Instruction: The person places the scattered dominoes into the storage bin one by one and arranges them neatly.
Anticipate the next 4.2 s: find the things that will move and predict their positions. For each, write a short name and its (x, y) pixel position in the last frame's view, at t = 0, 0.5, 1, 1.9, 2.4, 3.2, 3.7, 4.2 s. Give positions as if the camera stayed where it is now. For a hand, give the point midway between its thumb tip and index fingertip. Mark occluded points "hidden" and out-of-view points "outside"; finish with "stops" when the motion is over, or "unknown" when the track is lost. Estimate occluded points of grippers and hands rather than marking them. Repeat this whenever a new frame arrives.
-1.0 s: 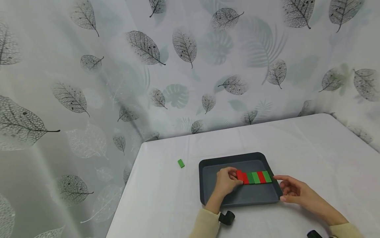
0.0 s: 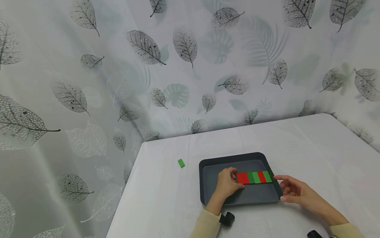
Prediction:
light green domino: (181, 163) (181, 163) (181, 163) (179, 161) (184, 153) (226, 168) (233, 176) hidden
left hand: (242, 178) (196, 150) (182, 160) (181, 162) (186, 153) (228, 170) (234, 177) unknown

